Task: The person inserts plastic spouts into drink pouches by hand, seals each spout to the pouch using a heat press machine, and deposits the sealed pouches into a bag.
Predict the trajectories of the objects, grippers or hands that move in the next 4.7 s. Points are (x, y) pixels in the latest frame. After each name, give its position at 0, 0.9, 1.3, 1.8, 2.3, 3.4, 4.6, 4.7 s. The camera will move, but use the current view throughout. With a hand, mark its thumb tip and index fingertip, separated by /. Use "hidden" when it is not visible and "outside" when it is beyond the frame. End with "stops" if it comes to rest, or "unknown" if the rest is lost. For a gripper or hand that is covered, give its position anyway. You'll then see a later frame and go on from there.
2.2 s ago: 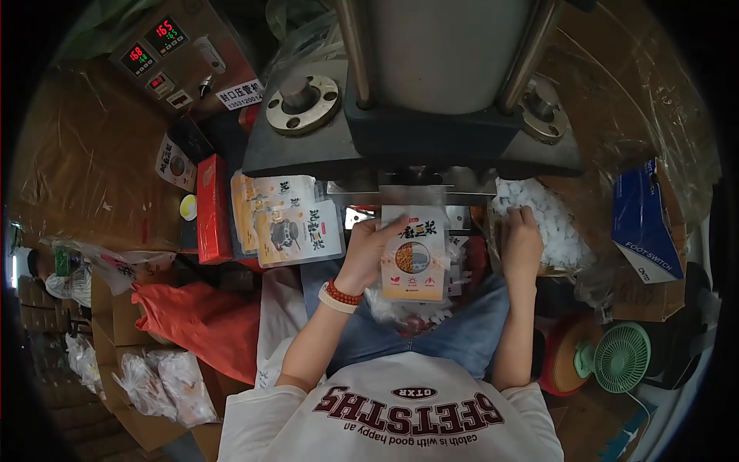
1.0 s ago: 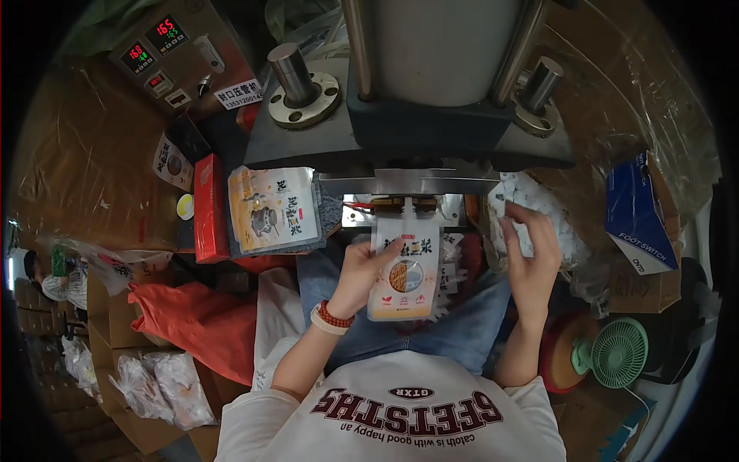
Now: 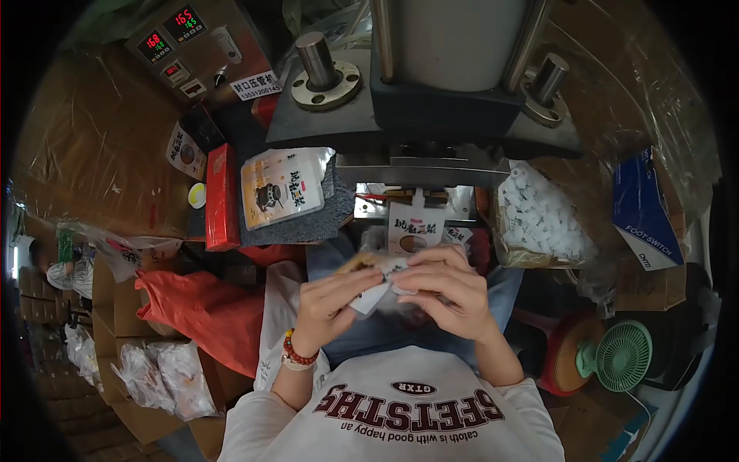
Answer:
printed drink pouch: (364, 281) (415, 226) (415, 226) hidden hidden hidden hidden hidden
printed drink pouch: (283, 188) (284, 193) (341, 259) (416, 255) (418, 232) hidden hidden hidden
printed drink pouch: hidden hidden (284, 189) (284, 189) (286, 193) (419, 239) hidden hidden
printed drink pouch: hidden hidden hidden hidden hidden (285, 190) (417, 262) (420, 249)
white plastic spout: hidden hidden (390, 265) (418, 197) hidden hidden hidden hidden
left hand: (358, 298)/(376, 277) (324, 238)/(302, 203) (341, 282)/(358, 262) (411, 224)/(415, 229) (323, 236)/(300, 197) (408, 212)/(414, 214) (414, 239)/(418, 244) (413, 221)/(417, 223)
right hand: (404, 293)/(401, 275) (515, 203)/(515, 194) (396, 284)/(401, 260) (519, 211)/(526, 198) (520, 213)/(524, 202) (507, 208)/(511, 198) (496, 221)/(508, 199) (517, 202)/(521, 188)

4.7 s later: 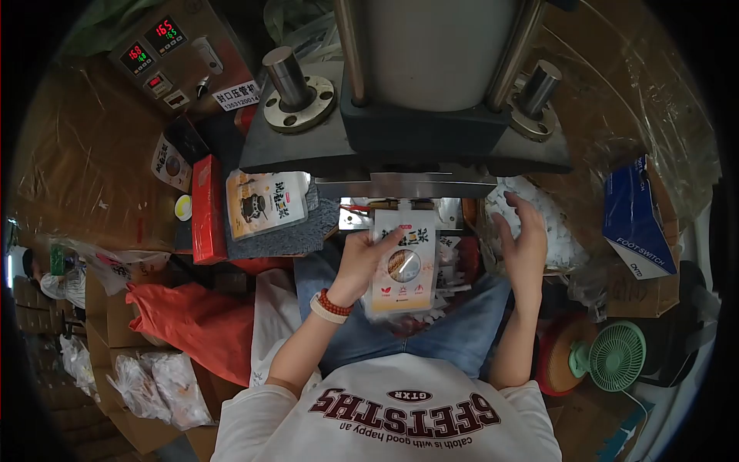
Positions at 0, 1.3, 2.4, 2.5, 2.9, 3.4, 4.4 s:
printed drink pouch: (268, 202) (403, 283) (397, 259) hidden hidden hidden hidden
printed drink pouch: hidden (268, 205) (328, 280) (341, 292) (404, 263) (404, 244) hidden
printed drink pouch: hidden hidden (266, 194) (266, 194) (266, 194) (267, 198) (408, 260)
white plastic spout: hidden hidden (382, 281) (389, 278) (405, 206) hidden hidden
left hand: (398, 233)/(402, 235) (399, 254)/(402, 266) (329, 300)/(349, 279) (342, 309)/(363, 286) (394, 233)/(402, 243) (312, 236)/(292, 204) (393, 226)/(402, 233)
right hand: (504, 212)/(508, 198) (484, 242)/(502, 221) (399, 296)/(378, 277) (411, 303)/(388, 279) (505, 216)/(512, 198) (503, 213)/(506, 207) (505, 216)/(515, 198)

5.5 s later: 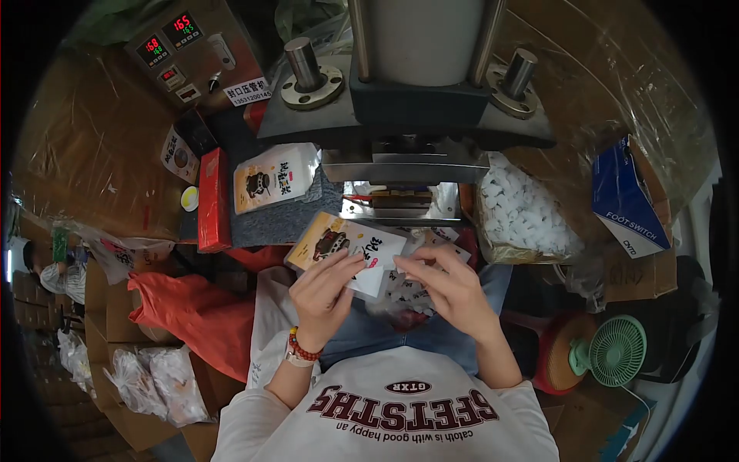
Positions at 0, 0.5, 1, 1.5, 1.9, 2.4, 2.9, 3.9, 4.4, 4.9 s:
printed drink pouch: (346, 254) (402, 257) (402, 226) (402, 226) hidden hidden hidden hidden hidden hidden
printed drink pouch: (275, 178) (275, 178) (272, 182) (336, 252) (402, 265) (404, 229) (404, 229) hidden hidden hidden
printed drink pouch: hidden hidden hidden (275, 178) (275, 178) (273, 179) (324, 245) (402, 226) (402, 226) hidden
printed drink pouch: hidden hidden hidden hidden hidden hidden (273, 179) (272, 179) (326, 251) (400, 257)
white plastic spout: (401, 262) (406, 193) (403, 194) (400, 195) hidden hidden hidden hidden hidden hidden
white plastic spout: hidden hidden hidden (376, 258) (405, 207) hidden hidden hidden hidden hidden
white plastic spout: hidden hidden hidden hidden hidden hidden hidden hidden (377, 256) (405, 201)
left hand: (345, 280)/(360, 261) (395, 232)/(397, 244) (307, 206)/(283, 181) (340, 278)/(355, 254) (400, 246)/(402, 252) (310, 177)/(292, 164) (320, 268)/(329, 244) (312, 186)/(285, 165) (324, 273)/(342, 250) (400, 231)/(407, 234)
right hand: (423, 285)/(408, 257) (498, 215)/(506, 196) (498, 218)/(495, 201) (399, 272)/(391, 257) (477, 232)/(483, 208) (493, 216)/(493, 201) (409, 269)/(395, 246) (492, 209)/(494, 195) (393, 270)/(388, 237) (491, 219)/(503, 194)

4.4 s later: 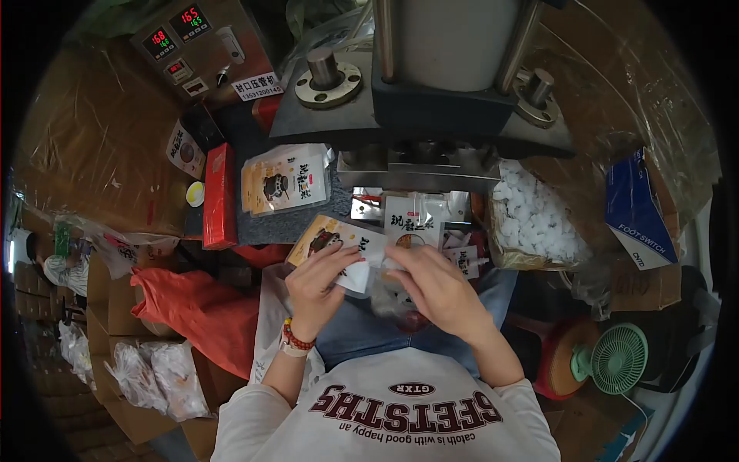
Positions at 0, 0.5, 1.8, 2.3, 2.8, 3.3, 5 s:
printed drink pouch: (337, 254) (412, 262) hidden hidden hidden hidden hidden
printed drink pouch: (286, 181) (286, 181) (412, 287) (445, 299) (391, 274) (424, 297) hidden
white plastic spout: (389, 261) (416, 204) hidden hidden hidden hidden hidden
white plastic spout: hidden hidden hidden hidden (517, 248) (434, 260) hidden
left hand: (333, 275)/(352, 253) (411, 235)/(417, 237) (411, 280)/(414, 272) (451, 272)/(454, 278) (391, 276)/(395, 268) (408, 297)/(413, 286) (302, 159)/(312, 164)
right hand: (405, 275)/(401, 242) (504, 226)/(517, 201) (449, 265)/(463, 224) (504, 216)/(507, 200) (514, 251)/(510, 234) (452, 276)/(464, 248) (411, 277)/(411, 268)

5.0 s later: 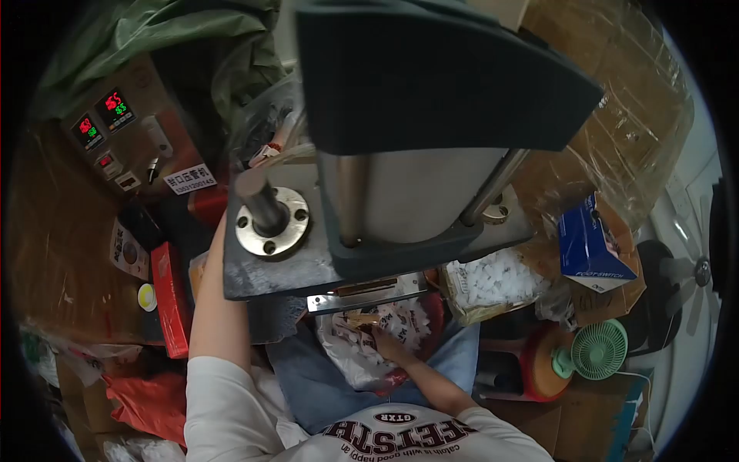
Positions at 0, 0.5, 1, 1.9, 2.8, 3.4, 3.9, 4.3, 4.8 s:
stack of printed pouches: hidden hidden hidden (240, 286) (253, 304) stops
printed drink pouch: hidden hidden hidden hidden (363, 396) (391, 349) (386, 367) (386, 367) hidden
printed drink pouch: hidden hidden hidden hidden (257, 308) (257, 308) (259, 314) (257, 316) (257, 332)
white plastic spout: hidden hidden hidden hidden (387, 372) (380, 349) (374, 330) (369, 315) hidden
white plastic spout: hidden hidden hidden hidden hidden hidden hidden (380, 376) (400, 379)
left hand: (243, 240)/(254, 243) (231, 202)/(238, 206) (258, 82)/(253, 92) (264, 263)/(239, 246) (344, 386)/(360, 367) (362, 298)/(367, 298) (285, 347)/(280, 326) (280, 334)/(279, 319) (274, 342)/(275, 324)
right hand: (375, 339)/(373, 330) (389, 340)/(389, 332) (418, 383)/(419, 371) (396, 393)/(397, 379) (398, 379)/(392, 368) (460, 269)/(462, 253) (462, 274)/(459, 255) (387, 381)/(378, 372) (364, 439)/(355, 438)

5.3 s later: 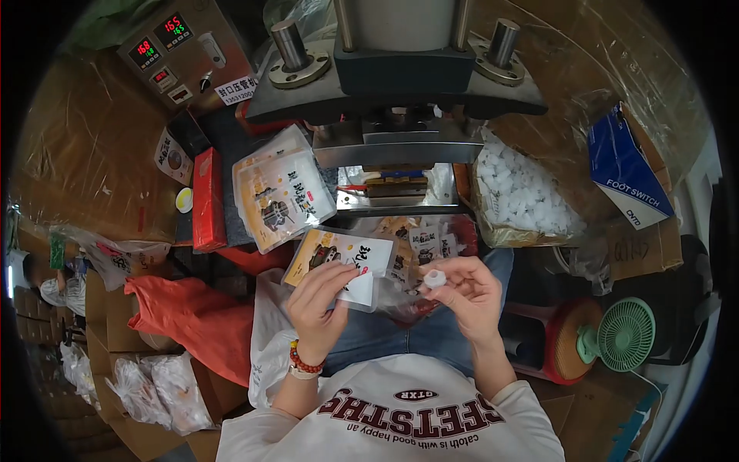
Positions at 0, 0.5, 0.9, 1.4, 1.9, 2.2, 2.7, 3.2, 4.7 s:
printed drink pouch: (341, 266) (396, 269) (397, 220) (397, 219) hidden hidden hidden hidden hidden
printed drink pouch: (289, 204) (289, 204) (289, 204) (317, 240) (397, 260) (401, 221) (399, 220) hidden hidden
printed drink pouch: hidden hidden hidden (283, 191) (283, 191) (283, 191) (304, 234) (391, 266) hidden
printed drink pouch: hidden hidden hidden hidden hidden hidden (281, 192) (281, 192) (381, 255)
white plastic spout: (434, 278) (405, 227) hidden hidden hidden hidden hidden hidden hidden
white plastic spout: hidden hidden hidden (455, 231) (399, 205) hidden hidden hidden hidden
white plastic spout: hidden hidden hidden hidden hidden hidden (455, 216) (409, 242) hidden
left hand: (339, 292)/(353, 271) (391, 258)/(391, 259) (383, 198)/(383, 198) (319, 264)/(331, 241) (391, 243)/(391, 248) (389, 196)/(394, 204) (308, 256)/(316, 229) (385, 274)/(390, 261) (368, 267)/(385, 244)
right hand: (426, 294)/(428, 265) (445, 237)/(445, 210) (488, 191)/(488, 174) (445, 239)/(451, 215) (451, 229)/(456, 202) (486, 184)/(489, 169) (451, 223)/(455, 202) (415, 265)/(412, 231) (435, 256)/(436, 237)

